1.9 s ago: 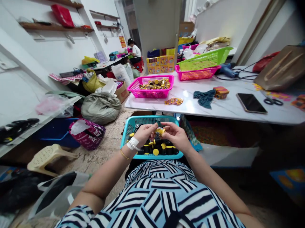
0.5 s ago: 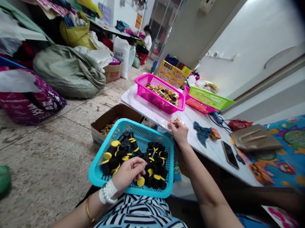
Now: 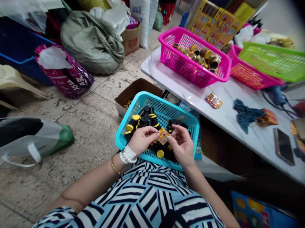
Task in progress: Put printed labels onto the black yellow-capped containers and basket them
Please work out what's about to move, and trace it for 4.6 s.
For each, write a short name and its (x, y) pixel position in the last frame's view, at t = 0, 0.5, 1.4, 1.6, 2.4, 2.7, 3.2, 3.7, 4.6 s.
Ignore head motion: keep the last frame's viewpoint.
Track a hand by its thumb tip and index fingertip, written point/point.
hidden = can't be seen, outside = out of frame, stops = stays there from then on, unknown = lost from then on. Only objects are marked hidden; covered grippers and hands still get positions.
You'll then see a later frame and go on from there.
orange printed label sleeve: (163, 136) (165, 137) (158, 134) (157, 134) (155, 137) (162, 136) (163, 137) (164, 134) (167, 134)
black container with yellow cap: hidden hidden hidden hidden (161, 117) (170, 140) (168, 140) (175, 137) (175, 137)
left hand: (163, 134)/(160, 135) (162, 134)/(161, 139) (154, 132)/(151, 134) (156, 134)/(154, 135) (156, 135)/(148, 130) (161, 136)/(154, 132) (164, 138)/(161, 138) (166, 132)/(162, 134) (166, 130)/(165, 132)
right hand: (166, 137)/(168, 131) (169, 132)/(167, 139) (160, 133)/(159, 139) (158, 134)/(158, 141) (158, 123)/(157, 112) (168, 145)/(162, 137) (163, 145)/(162, 136) (175, 140)/(174, 130) (172, 140)/(174, 131)

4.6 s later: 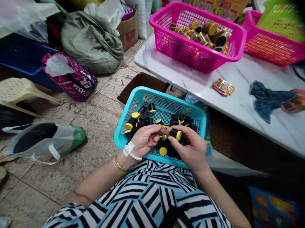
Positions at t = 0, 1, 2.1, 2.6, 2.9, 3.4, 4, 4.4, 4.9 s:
orange printed label sleeve: (165, 131) (167, 133) (168, 132) (169, 131) (166, 134) (173, 108) hidden hidden hidden
black container with yellow cap: (174, 134) (169, 133) (169, 132) (170, 133) (166, 136) (174, 109) hidden hidden hidden
orange printed label sleeve: hidden hidden hidden hidden hidden hidden (216, 83) (199, 99) (166, 138)
left hand: (163, 127)/(164, 129) (171, 133)/(170, 131) (170, 130)/(168, 133) (169, 127)/(168, 135) (170, 127)/(166, 135) (159, 121)/(164, 133) (168, 132)/(168, 137) (173, 126)/(171, 128) (166, 130)/(161, 135)
right hand: (171, 137)/(173, 128) (172, 140)/(173, 132) (173, 139)/(172, 126) (173, 136)/(174, 132) (170, 139)/(169, 135) (176, 112)/(173, 108) (215, 84)/(214, 84) (199, 105)/(197, 98) (166, 132)/(165, 131)

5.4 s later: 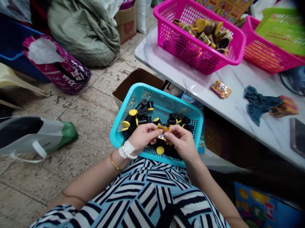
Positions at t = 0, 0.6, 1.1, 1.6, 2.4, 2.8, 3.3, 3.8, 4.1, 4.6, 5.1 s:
orange printed label sleeve: (163, 132) (169, 132) (166, 134) (159, 133) (151, 129) (154, 126) (162, 123) (159, 125) (164, 124) (163, 133) (166, 133)
black container with yellow cap: hidden hidden hidden hidden hidden (159, 119) (174, 123) (170, 127) (172, 126) (165, 134) (167, 133)
left hand: (166, 129)/(161, 133) (161, 131)/(162, 135) (166, 133)/(166, 130) (158, 132)/(159, 132) (152, 126)/(149, 126) (156, 122)/(152, 125) (162, 120)/(159, 122) (159, 119)/(157, 124) (159, 119)/(159, 123) (172, 134)/(169, 133) (167, 130)/(165, 132)
right hand: (164, 133)/(167, 134) (174, 127)/(170, 137) (170, 133)/(169, 142) (161, 134)/(160, 139) (157, 119)/(158, 119) (161, 123)/(157, 117) (174, 126)/(174, 119) (169, 132)/(171, 123) (169, 131)/(173, 122) (166, 140)/(167, 126) (170, 138)/(170, 126)

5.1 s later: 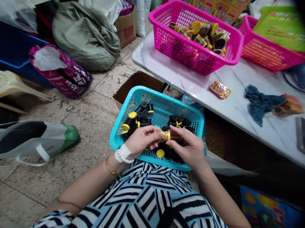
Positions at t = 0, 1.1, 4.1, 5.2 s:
orange printed label sleeve: hidden hidden (208, 89) (163, 133)
right hand: (168, 141)/(168, 129) (170, 139)/(170, 135) (199, 99)/(200, 96) (161, 147)/(159, 144)

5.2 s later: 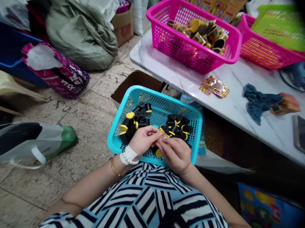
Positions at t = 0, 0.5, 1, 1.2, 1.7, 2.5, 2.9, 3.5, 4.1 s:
orange printed label sleeve: (163, 134) (165, 135) (161, 136) (158, 135) (158, 137) (165, 135) (167, 134) (166, 139) (169, 145)
black container with yellow cap: hidden hidden hidden hidden hidden (175, 137) (175, 135) (168, 140) (170, 146)
left hand: (166, 134)/(162, 136) (156, 129)/(153, 133) (160, 138)/(158, 136) (155, 135)/(153, 135) (159, 134)/(156, 134) (166, 131)/(164, 134) (164, 132)/(162, 129) (167, 132)/(166, 137) (169, 135)/(169, 138)
right hand: (160, 149)/(158, 145) (168, 134)/(169, 144) (161, 141)/(162, 147) (163, 140)/(160, 139) (158, 154)/(151, 151) (173, 139)/(177, 133) (171, 140)/(177, 130) (171, 145)/(174, 134) (173, 147)/(173, 141)

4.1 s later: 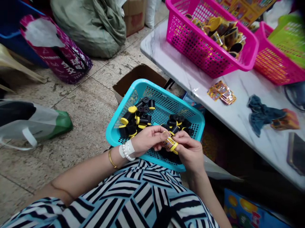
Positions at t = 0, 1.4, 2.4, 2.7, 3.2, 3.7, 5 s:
orange printed label sleeve: (169, 144) (164, 133) (164, 137) (165, 138) (162, 138) (164, 137) hidden
black container with yellow cap: (171, 145) (165, 134) (166, 138) (166, 140) (163, 140) (165, 139) hidden
left hand: (172, 134)/(170, 137) (170, 134)/(167, 134) (171, 137)/(166, 141) (170, 134)/(163, 142) (168, 132)/(163, 140) (166, 131)/(164, 139) (172, 125)/(166, 129)
right hand: (173, 146)/(174, 141) (168, 138)/(169, 136) (170, 143)/(171, 134) (168, 143)/(169, 139) (169, 142)/(168, 141) (169, 141)/(169, 137) (285, 26)/outside

